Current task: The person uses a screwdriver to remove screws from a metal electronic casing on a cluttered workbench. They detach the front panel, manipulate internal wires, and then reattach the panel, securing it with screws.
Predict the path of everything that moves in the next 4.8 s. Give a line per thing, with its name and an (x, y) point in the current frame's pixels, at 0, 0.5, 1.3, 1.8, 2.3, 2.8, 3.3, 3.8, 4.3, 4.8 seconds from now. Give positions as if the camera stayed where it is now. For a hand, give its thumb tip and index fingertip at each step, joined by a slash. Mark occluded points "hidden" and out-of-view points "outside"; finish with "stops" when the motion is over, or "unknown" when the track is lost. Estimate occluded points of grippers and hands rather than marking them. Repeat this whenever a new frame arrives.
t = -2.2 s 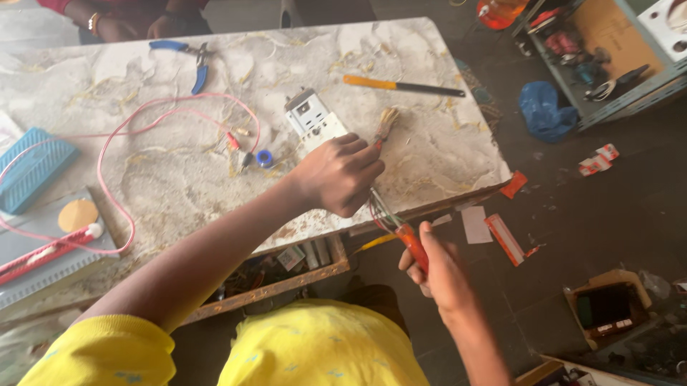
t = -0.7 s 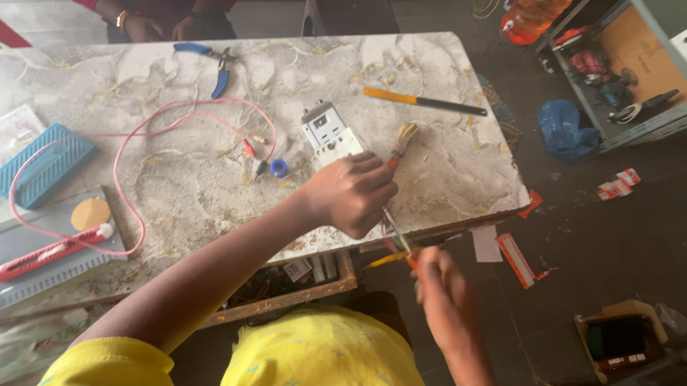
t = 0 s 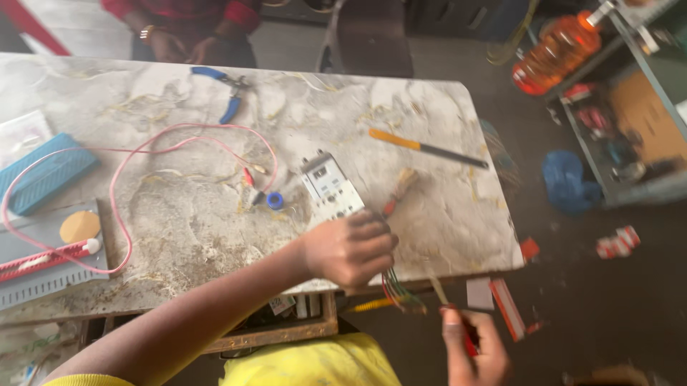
red-handled screwdriver: (453, 313) (424, 239) hidden hidden hidden hidden hidden (422, 240) stops
car stereo in metal casing: (341, 209) (342, 209) (347, 210) (336, 229) (351, 238) (355, 235) (367, 239) (334, 248) (317, 270) (296, 275)
L-shaped vented metal cover: hidden hidden (356, 236) (333, 268) (348, 280) (356, 286) (353, 262) (335, 269) (314, 297) (299, 299)
left hand: (374, 274)/(376, 257) (404, 266)/(392, 254) (229, 241)/(224, 238) (323, 182)/(303, 170) (349, 199)/(333, 172) (348, 206)/(327, 177) (373, 181)/(364, 195) (366, 164)/(352, 188) (301, 195)/(303, 215) (278, 202)/(278, 218)
right hand: (447, 313)/(449, 314) (426, 222)/(434, 219) (360, 193)/(361, 189) (369, 204)/(374, 216) (397, 217)/(395, 233) (393, 217)/(396, 232) (421, 220)/(415, 224) (368, 180)/(377, 177) (310, 189)/(312, 199) (285, 211)/(297, 223)

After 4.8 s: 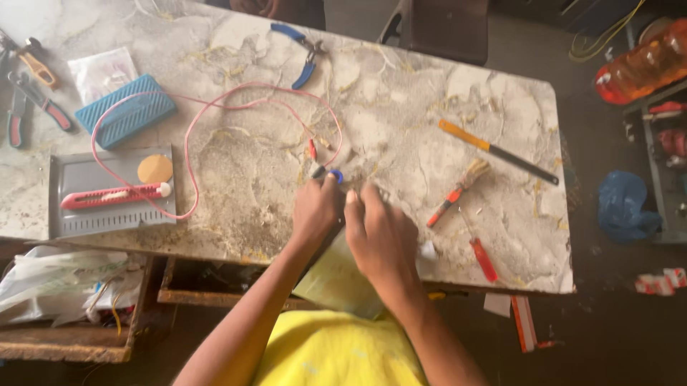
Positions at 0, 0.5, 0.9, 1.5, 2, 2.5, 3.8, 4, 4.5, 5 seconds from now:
car stereo in metal casing: (346, 257) (369, 254) (359, 254) (342, 252) (360, 263) (251, 172) (212, 140) (281, 194) (347, 257) (347, 266)
L-shaped vented metal cover: (341, 279) (365, 294) (399, 308) (558, 232) (454, 148) (425, 156) stops
left hand: (338, 180)/(333, 195) (389, 191)/(375, 218) (371, 179)/(358, 201) (286, 193)/(304, 213) (266, 210)/(294, 230) (201, 141)/(205, 148) (43, 143)/(66, 86) (91, 91)/(153, 106) (258, 199)/(285, 210) (257, 209)/(283, 218)
right hand: (352, 196)/(359, 209) (421, 245)/(410, 263) (476, 300)/(453, 317) (665, 264)/(618, 285) (535, 142)/(510, 170) (409, 165)/(408, 184) (685, 157)/(598, 149) (534, 195)/(496, 198) (406, 303)/(407, 274) (401, 323)/(399, 273)

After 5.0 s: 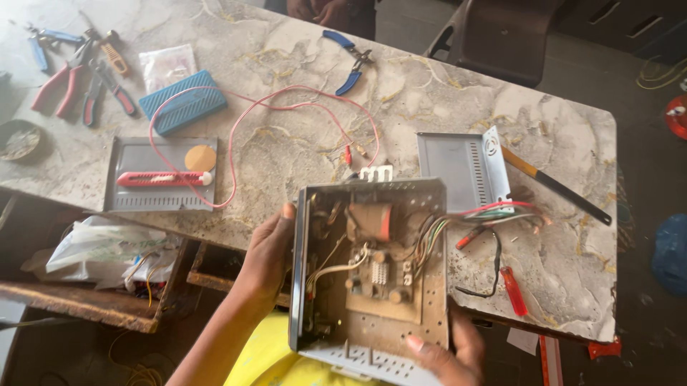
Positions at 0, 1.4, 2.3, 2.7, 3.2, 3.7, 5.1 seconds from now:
car stereo in metal casing: (370, 277) (238, 287) (218, 287) (208, 263) (193, 269) (201, 270) (138, 261)
left hand: (289, 208)/(312, 220) (157, 288)/(178, 291) (247, 317)/(248, 302) (229, 281)/(234, 280) (175, 193)/(163, 202) (188, 200)/(186, 210) (51, 195)/(83, 208)
right hand: (419, 344)/(423, 291) (324, 277)/(319, 270) (241, 300)/(260, 264) (229, 291)/(251, 265) (237, 263)/(238, 246) (240, 243)/(242, 231) (240, 278)/(215, 253)

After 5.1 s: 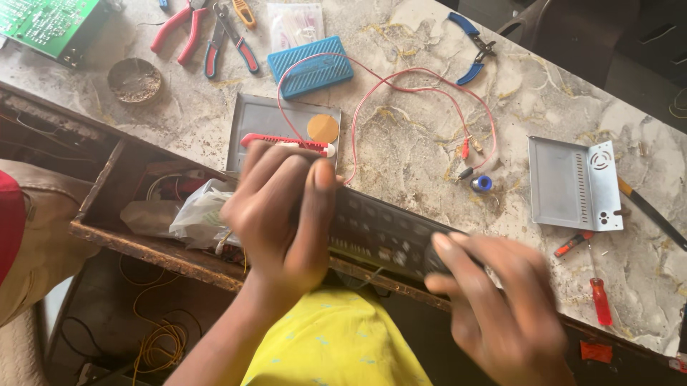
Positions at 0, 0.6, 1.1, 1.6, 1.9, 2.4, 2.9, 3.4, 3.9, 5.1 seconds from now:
red-handled screwdriver: (598, 291) (598, 291) (598, 291) (598, 291) (598, 291) (598, 291) (598, 291) (598, 291) hidden (472, 254)
car stereo in metal casing: (370, 241) (390, 268) (381, 257) (383, 244) (384, 249) (384, 249) (382, 251) (386, 246) (377, 242) (388, 239)
left hand: (323, 165)/(326, 179) (367, 171)/(340, 201) (357, 187)/(348, 203) (368, 177)/(351, 196) (404, 202)/(382, 210) (401, 198)/(389, 209) (400, 207)/(391, 209) (403, 212)/(390, 206) (386, 216)/(385, 204) (431, 198)/(423, 194)
right hand: (440, 267)/(443, 243) (446, 283)/(449, 255) (426, 264)/(420, 243) (417, 242)/(422, 223) (426, 241)/(424, 222) (432, 237)/(419, 213) (429, 232)/(421, 215) (498, 174)/(486, 167) (595, 252)/(603, 250) (463, 261)/(467, 241)

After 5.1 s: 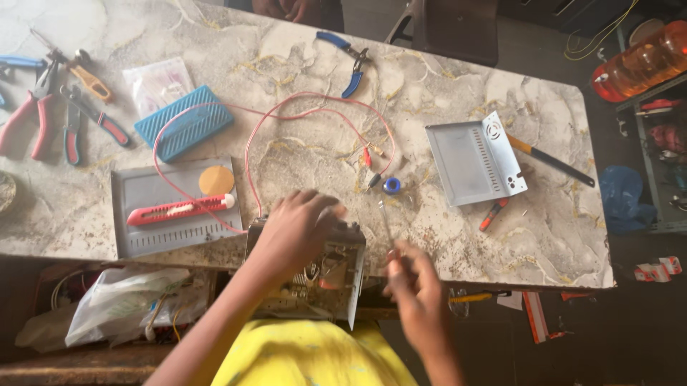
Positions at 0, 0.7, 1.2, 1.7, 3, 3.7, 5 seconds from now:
red-handled screwdriver: (397, 257) (375, 266) (380, 263) (402, 288) (399, 248) (399, 236) (400, 242)
car stereo in metal casing: (309, 270) (305, 275) (299, 278) (304, 276) (305, 289) (310, 294) (310, 293)
left hand: (339, 217)/(334, 213) (278, 255)/(306, 241) (295, 248)/(305, 232) (337, 271)/(344, 264) (345, 260)/(345, 251) (348, 274)/(346, 267) (345, 272)/(347, 265)
right hand: (390, 268)/(392, 245) (368, 274)/(379, 255) (370, 271)/(375, 244) (393, 290)/(395, 263) (403, 248)/(433, 220) (389, 236)/(411, 217) (378, 244)/(402, 232)

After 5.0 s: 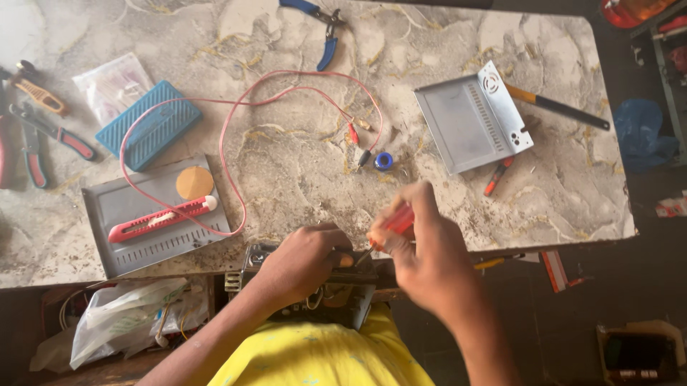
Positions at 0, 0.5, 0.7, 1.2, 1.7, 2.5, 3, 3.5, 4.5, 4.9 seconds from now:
red-handled screwdriver: (391, 228) (400, 297) (401, 307) (394, 327) (399, 310) (420, 268) (407, 224) (401, 204) (395, 251) (400, 238)
left hand: (345, 259)/(347, 251) (343, 255)/(345, 250) (344, 256)/(344, 250) (342, 252)/(344, 246) (344, 252)/(345, 242) (343, 236)/(342, 236) (346, 240)/(345, 243) (344, 240)/(345, 242) (331, 232)/(330, 239) (334, 231)/(332, 238)
right hand: (373, 228)/(397, 211) (390, 294)/(416, 285) (393, 313)/(429, 315) (385, 335)/(401, 326) (393, 318)/(417, 317) (413, 274)/(445, 263) (404, 222)/(423, 202) (393, 198)/(412, 183) (385, 249)/(413, 239) (392, 239)/(416, 226)

